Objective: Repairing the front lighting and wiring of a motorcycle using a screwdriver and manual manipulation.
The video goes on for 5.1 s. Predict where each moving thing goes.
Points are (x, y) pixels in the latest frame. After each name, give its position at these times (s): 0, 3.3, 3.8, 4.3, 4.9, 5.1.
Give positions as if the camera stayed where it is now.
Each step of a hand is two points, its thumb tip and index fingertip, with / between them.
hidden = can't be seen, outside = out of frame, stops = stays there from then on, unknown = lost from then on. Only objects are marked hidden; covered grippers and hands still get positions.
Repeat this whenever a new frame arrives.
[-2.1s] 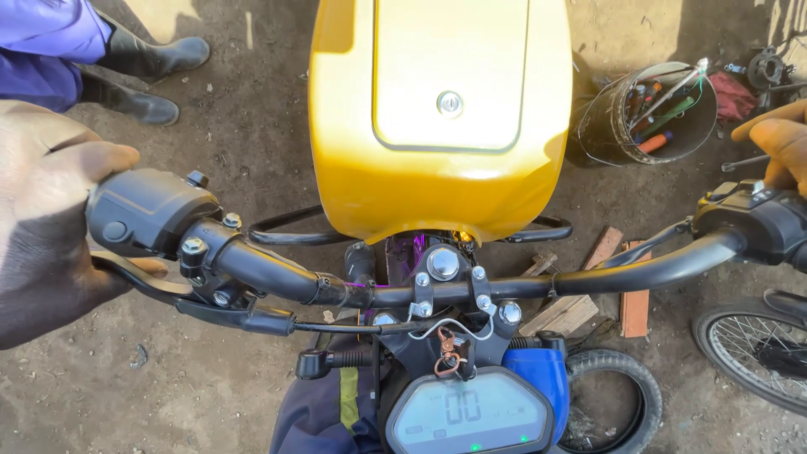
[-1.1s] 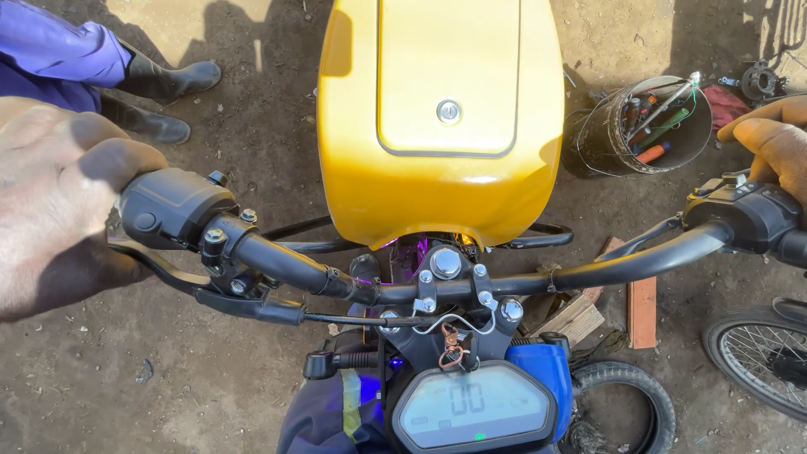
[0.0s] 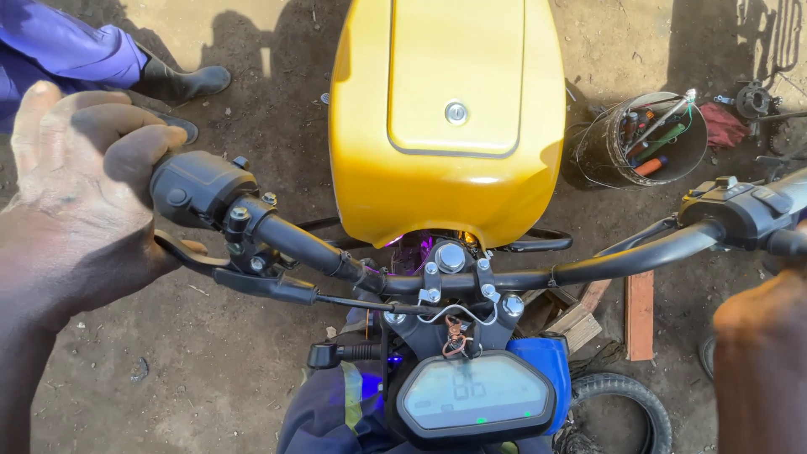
left hand: (219, 212)/(181, 135) (229, 202)/(165, 150) (220, 184)/(182, 128) (190, 196)/(177, 139) (153, 187)/(144, 117) (153, 202)/(102, 116)
right hand: (782, 211)/(788, 197) (470, 343)/(469, 326) (675, 312)/(663, 287) (740, 226)/(733, 185) (735, 200)/(717, 179) (740, 205)/(799, 164)

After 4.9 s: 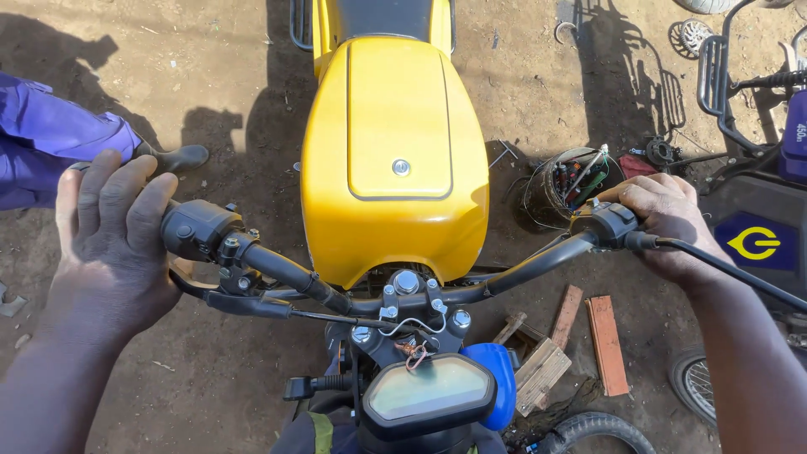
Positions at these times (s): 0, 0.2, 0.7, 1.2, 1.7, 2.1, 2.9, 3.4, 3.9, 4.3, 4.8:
left hand: (163, 237)/(167, 184) (160, 249)/(140, 184) (199, 268)/(129, 201) (184, 287)/(125, 210) (126, 235)/(136, 204) (215, 200)/(219, 208) (308, 269)/(298, 283) (312, 271)/(302, 278) (318, 271)/(304, 265) (320, 274)/(298, 277) (280, 271)/(279, 265)
right hand: (606, 222)/(592, 208) (604, 224)/(625, 192) (630, 262)/(638, 220) (630, 235)/(631, 203) (600, 214)/(602, 191) (598, 213)/(597, 193) (597, 214)/(596, 194) (599, 215)/(594, 197) (597, 216)/(597, 197) (603, 213)/(630, 179) (331, 258)/(312, 262)

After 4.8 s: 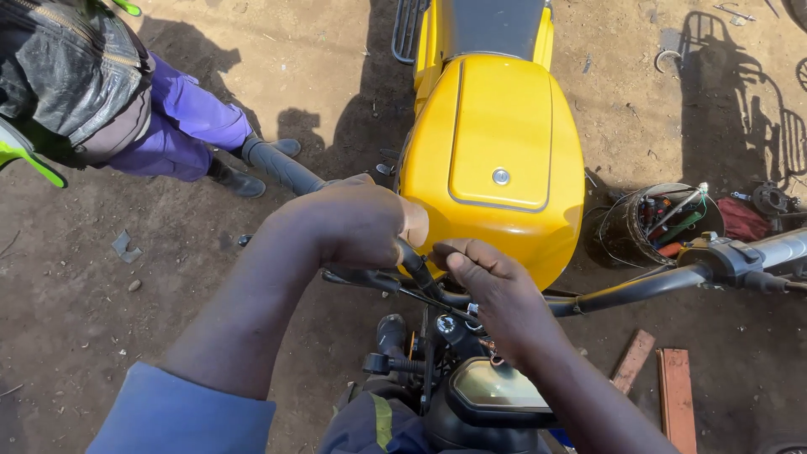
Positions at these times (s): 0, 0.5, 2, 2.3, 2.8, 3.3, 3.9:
left hand: (405, 254)/(398, 250) (414, 247)/(406, 241) (429, 250)/(415, 233) (423, 280)/(414, 235) (420, 281)/(420, 237) stops
right hand: (446, 251)/(426, 252) (412, 248)/(397, 250) (407, 244)/(404, 242) (448, 289)/(441, 287) (448, 284)/(431, 286) (436, 284)/(421, 287) (444, 288)/(428, 282)

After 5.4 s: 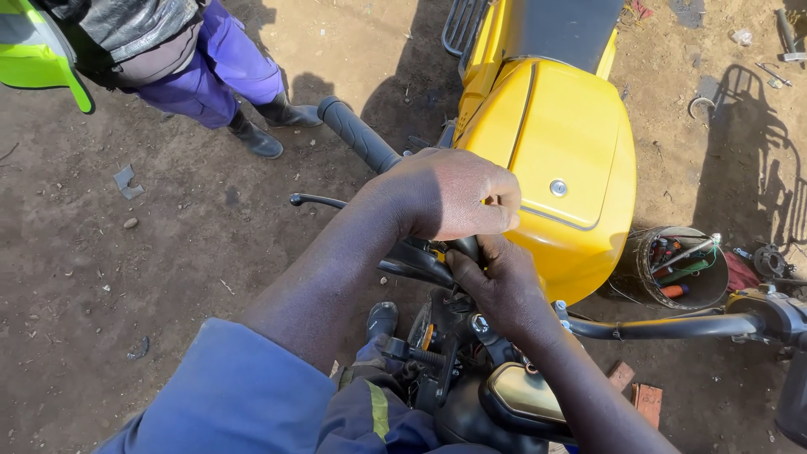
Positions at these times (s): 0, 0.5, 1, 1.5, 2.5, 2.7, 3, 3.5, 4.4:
left hand: (515, 216)/(510, 221) (515, 214)/(514, 218) (520, 216)/(515, 216) (506, 212)/(501, 220) (503, 210)/(504, 205) (504, 213)/(507, 205) (499, 210)/(503, 204) (499, 210)/(507, 209) (547, 376)/(577, 326)
right hand: (456, 256)/(461, 244) (448, 253)/(455, 243) (450, 252)/(454, 239) (603, 320)/(593, 306) outside outside outside outside outside

